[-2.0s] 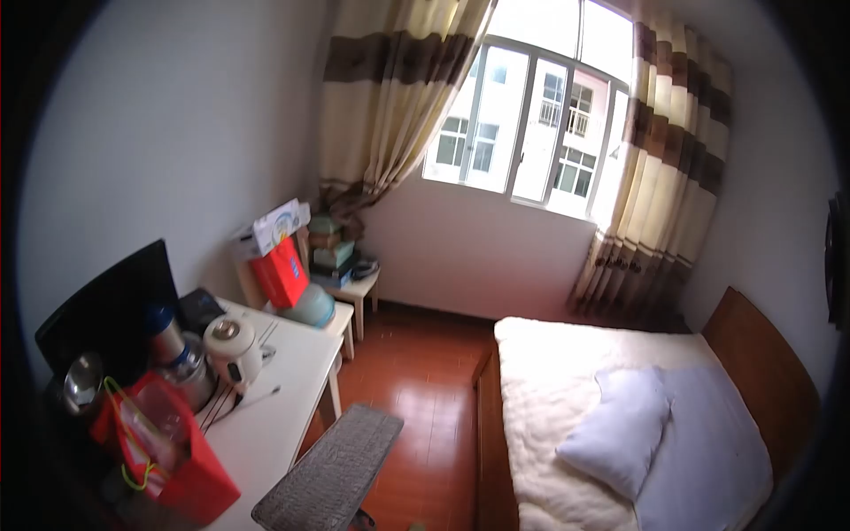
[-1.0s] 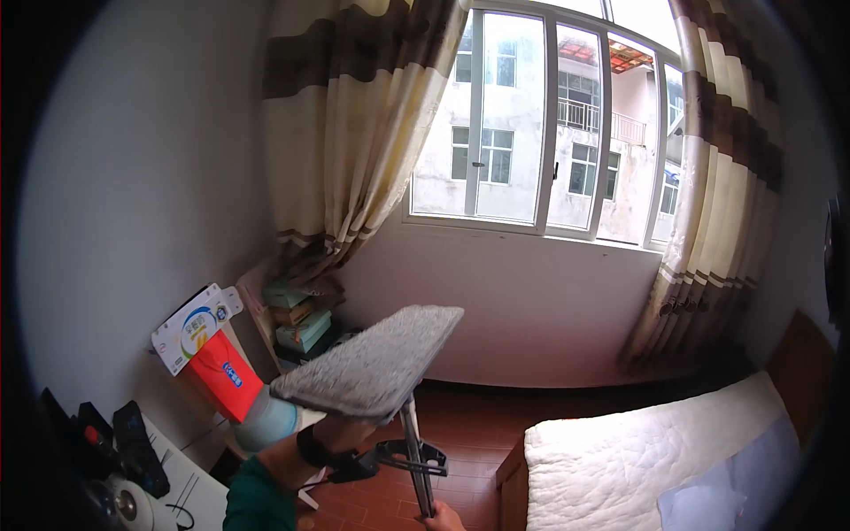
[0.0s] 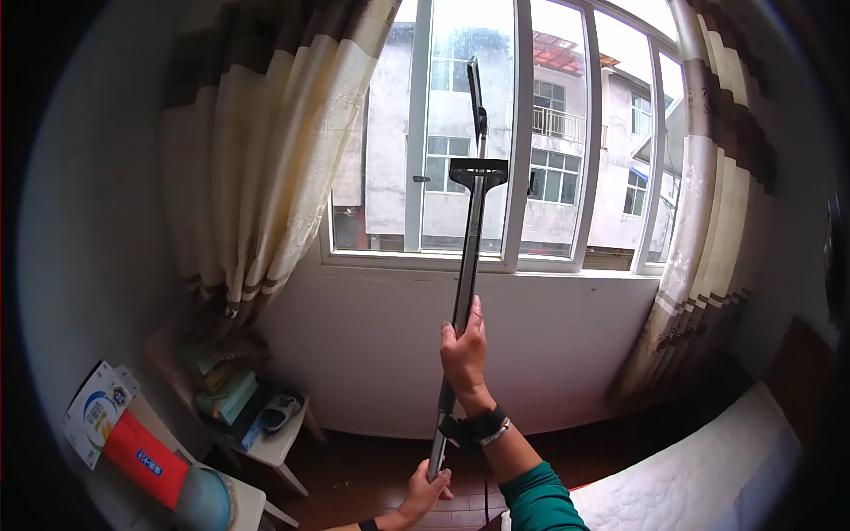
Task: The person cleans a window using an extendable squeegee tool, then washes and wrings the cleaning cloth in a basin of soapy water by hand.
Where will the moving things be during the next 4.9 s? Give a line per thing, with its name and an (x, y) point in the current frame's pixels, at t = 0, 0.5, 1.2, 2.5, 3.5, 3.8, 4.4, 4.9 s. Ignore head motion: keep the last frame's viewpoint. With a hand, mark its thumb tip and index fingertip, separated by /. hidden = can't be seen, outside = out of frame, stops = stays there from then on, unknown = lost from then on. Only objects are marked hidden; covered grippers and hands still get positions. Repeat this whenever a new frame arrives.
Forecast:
flat mop with long metal handle: (469, 259) (420, 246) (384, 161) (423, 152) (422, 238) (412, 127) (411, 226) (438, 244)
left hand: (449, 469)/(443, 461) (374, 401)/(369, 406) (251, 256)/(237, 263) (366, 272)/(362, 285) (298, 366)/(293, 364) (296, 225)/(285, 238) (334, 383)/(328, 383) (342, 364)/(331, 373)
right hand: (449, 323)/(480, 296) (393, 294)/(420, 270) (344, 171)/(380, 172) (404, 165)/(427, 150) (408, 231)/(419, 228) (427, 101)/(443, 108) (401, 221)/(412, 213) (434, 229)/(440, 227)

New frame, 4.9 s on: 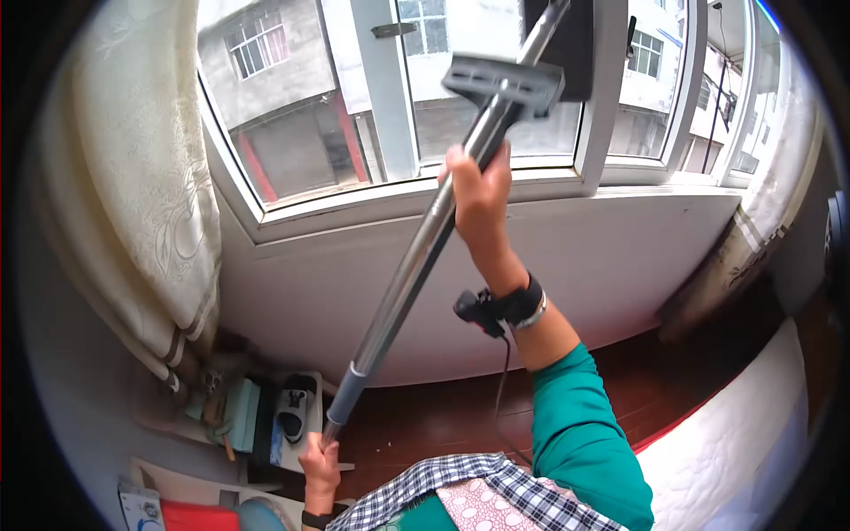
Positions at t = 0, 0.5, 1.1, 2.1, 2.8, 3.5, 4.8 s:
flat mop with long metal handle: (465, 173) (362, 251) (395, 248) (326, 298) (406, 292) (236, 178) hidden
cream curtain with brown stripes: (133, 179) (133, 179) (133, 179) (133, 179) (114, 114) hidden hidden
left hand: (337, 439)/(326, 439) (288, 486)/(280, 487) (278, 478)/(267, 476) outside (174, 169)/(181, 134) unknown
right hand: (453, 148)/(468, 136) (347, 273)/(366, 240) (363, 258)/(381, 219) (284, 329)/(286, 305) (378, 340)/(383, 312) (228, 172)/(228, 173) unknown

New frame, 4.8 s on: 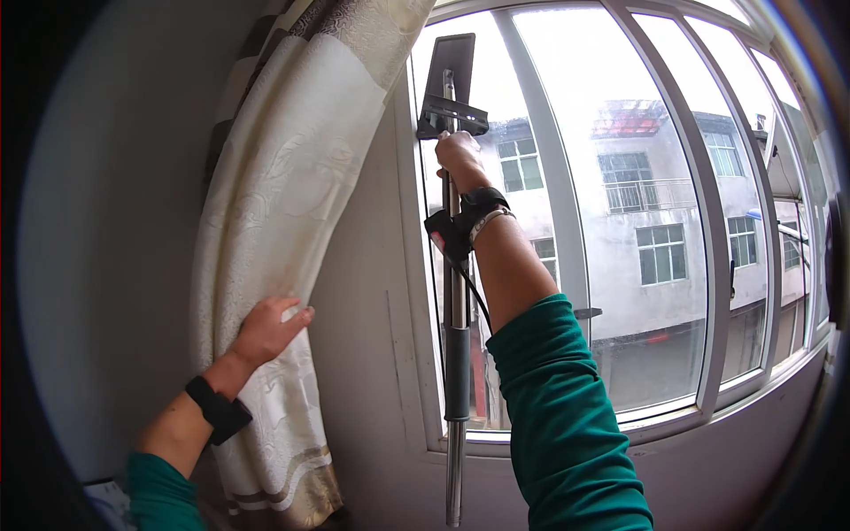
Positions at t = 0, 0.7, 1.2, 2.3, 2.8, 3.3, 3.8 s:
flat mop with long metal handle: (453, 232) (453, 217) (514, 296) (511, 261) stops
cream curtain with brown stripes: (272, 232) (232, 226) (259, 429) (325, 217) (259, 259) (319, 295) (340, 319)
left hand: (310, 310)/(296, 298) (235, 299)/(221, 242) (257, 384)/(276, 361) (321, 265)/(321, 260) (203, 305)/(200, 288) (298, 360)/(310, 344) (352, 416)/(354, 380)
right hand: (444, 130)/(442, 150) (436, 112)/(439, 135) (446, 180)/(445, 171) (495, 184)/(498, 204) stops

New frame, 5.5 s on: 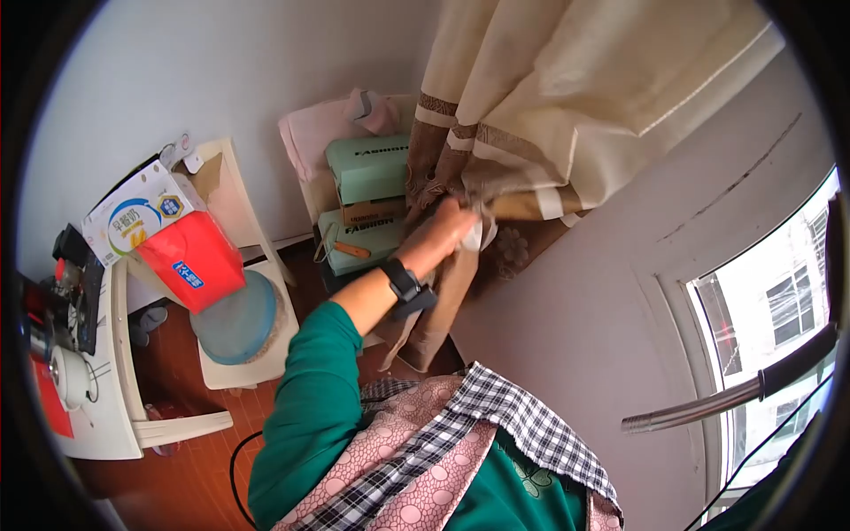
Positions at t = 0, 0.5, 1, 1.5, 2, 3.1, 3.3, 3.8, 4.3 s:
flat mop with long metal handle: hidden hidden hidden hidden hidden hidden hidden (658, 422) (769, 415)

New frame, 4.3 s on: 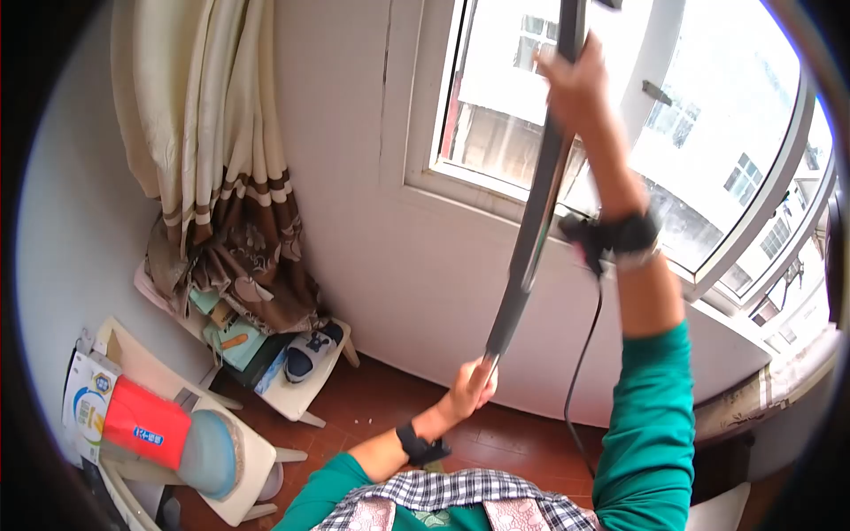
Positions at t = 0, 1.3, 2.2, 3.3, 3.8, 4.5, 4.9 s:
flat mop with long metal handle: (554, 146) hidden hidden outside hidden hidden hidden

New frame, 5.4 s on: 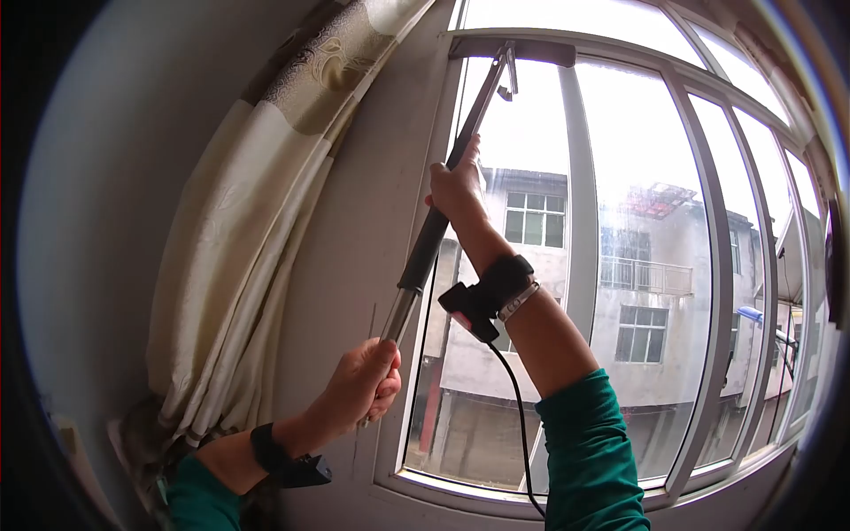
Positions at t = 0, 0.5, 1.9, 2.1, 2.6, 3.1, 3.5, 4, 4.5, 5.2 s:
flat mop with long metal handle: (453, 173) (439, 155) (780, 277) (790, 285) (805, 254) (811, 252) (793, 312) (758, 412) (801, 362) hidden
left hand: (391, 336)/(392, 366) (401, 280)/(407, 315) (768, 416)/(762, 423) (742, 469)/(749, 451) (726, 422)/(738, 407) (727, 416)/(734, 406) (728, 414)/(733, 408) (720, 417)/(725, 408) (724, 416)/(728, 410) (754, 455)/(759, 435)
right hand: (435, 164)/(484, 141) (411, 166)/(451, 130) (777, 311)/(786, 287) (791, 324)/(798, 302) (807, 267)/(809, 251) (812, 259)/(813, 246) (795, 337)/(795, 323) (768, 436)/(768, 418) unknown

